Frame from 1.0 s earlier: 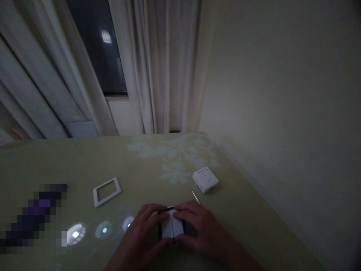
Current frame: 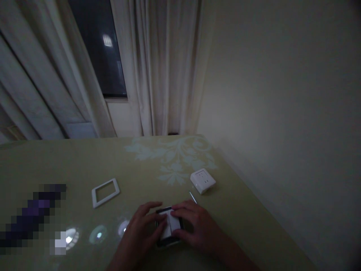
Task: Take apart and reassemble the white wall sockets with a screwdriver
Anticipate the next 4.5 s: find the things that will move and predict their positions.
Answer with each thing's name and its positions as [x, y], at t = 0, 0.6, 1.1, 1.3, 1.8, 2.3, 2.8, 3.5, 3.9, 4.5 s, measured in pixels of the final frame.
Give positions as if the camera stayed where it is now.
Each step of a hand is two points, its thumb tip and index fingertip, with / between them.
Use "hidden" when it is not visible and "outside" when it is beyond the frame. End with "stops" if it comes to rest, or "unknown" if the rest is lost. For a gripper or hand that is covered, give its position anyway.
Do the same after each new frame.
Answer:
left hand: [164, 219]/[167, 219] [163, 224]/[166, 211] [164, 226]/[166, 211] [166, 225]/[167, 212] [167, 224]/[167, 214] [164, 223]/[166, 213] [170, 242]/[168, 219] [162, 243]/[167, 225] [160, 245]/[164, 231] [161, 246]/[164, 231]
right hand: [172, 238]/[168, 214] [172, 243]/[166, 216] [173, 251]/[167, 216] [173, 250]/[167, 216] [172, 251]/[165, 216] [172, 251]/[166, 216] [171, 249]/[165, 215] [170, 251]/[164, 217] stops

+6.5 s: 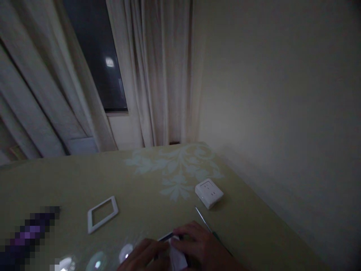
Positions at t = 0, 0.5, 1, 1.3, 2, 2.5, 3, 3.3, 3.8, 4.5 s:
white double rocker wall switch: [172, 254] [172, 257] [171, 260] [173, 259] [167, 263] stops
right hand: outside/[167, 244] outside/[167, 248] outside/[170, 238] outside/[171, 236] [178, 268]/[172, 237] outside/[173, 262] outside outside outside/[174, 263] outside

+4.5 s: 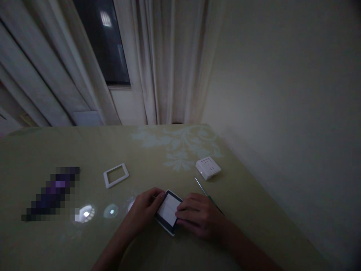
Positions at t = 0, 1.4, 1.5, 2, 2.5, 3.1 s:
white double rocker wall switch: [170, 211] [173, 217] [173, 217] [173, 219] [175, 215] [173, 191]
white switch cover frame: [116, 175] [152, 179] [155, 179] [177, 216] [177, 214] [173, 191]
right hand: [177, 223]/[175, 218] [177, 236]/[175, 190] [177, 227]/[179, 182] [184, 236]/[177, 192] [187, 214]/[185, 179] [203, 173]/[212, 159]

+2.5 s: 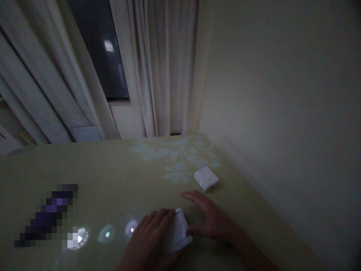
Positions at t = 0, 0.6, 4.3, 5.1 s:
white double rocker wall switch: [175, 232] [172, 205] [197, 177] [197, 177]
white switch cover frame: [176, 230] [172, 205] [197, 175] [197, 175]
white five-hole wall socket: [206, 179] [204, 176] [213, 173] [213, 172]
white socket cover frame: [206, 178] [204, 174] [214, 171] [213, 171]
black smartphone: [48, 215] [48, 215] hidden [57, 217]
left hand: [176, 251]/[178, 213] [173, 216]/[172, 192] unknown
right hand: [187, 229]/[184, 192] [202, 184]/[210, 169] [161, 249]/[156, 221] [219, 172]/[218, 168]

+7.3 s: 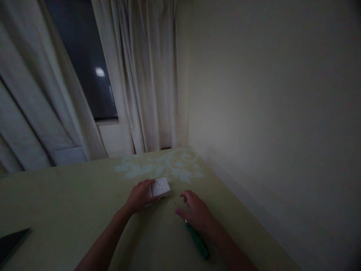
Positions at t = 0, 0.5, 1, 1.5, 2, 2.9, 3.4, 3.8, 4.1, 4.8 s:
white double rocker wall switch: [148, 202] [83, 233] [76, 227] stops
white switch cover frame: [148, 200] [83, 231] [76, 225] stops
white five-hole wall socket: [161, 188] [112, 207] [137, 225] [148, 233] [158, 244] [153, 241] stops
white socket cover frame: [161, 187] [111, 206] [135, 224] [126, 215] stops
green-handled screwdriver: [192, 233] [192, 231] [192, 230] [191, 231] [182, 206] [149, 195] [150, 195] [148, 196] [150, 201] [152, 205]
left hand: [155, 197]/[155, 181] [105, 221]/[110, 200] [126, 246]/[133, 216] [123, 226]/[123, 209] [158, 264]/[159, 220] [152, 258]/[152, 220] stops
right hand: [178, 211]/[179, 198] [184, 218]/[178, 213] [183, 220]/[177, 213] [180, 229]/[174, 209] [186, 212]/[181, 205] [146, 199]/[145, 187] [149, 199]/[145, 189] [142, 202]/[146, 189] [149, 205]/[149, 201] [148, 193]/[160, 197]

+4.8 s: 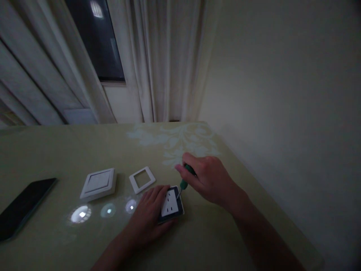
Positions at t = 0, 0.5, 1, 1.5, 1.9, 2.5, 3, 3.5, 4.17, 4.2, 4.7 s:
green-handled screwdriver: [184, 182] [181, 180] [180, 185] [182, 179] [181, 184] [178, 182] [182, 177] [177, 184] [180, 175] [180, 174] [169, 181]
right hand: [175, 167]/[187, 172] [175, 167]/[180, 170] [174, 173]/[176, 176] [174, 160]/[182, 165] [177, 170]/[169, 168] [174, 168]/[164, 162] [168, 178]/[167, 170] [169, 170]/[164, 167] [178, 178]/[169, 168] [179, 178]/[170, 169] [170, 180]/[164, 175]

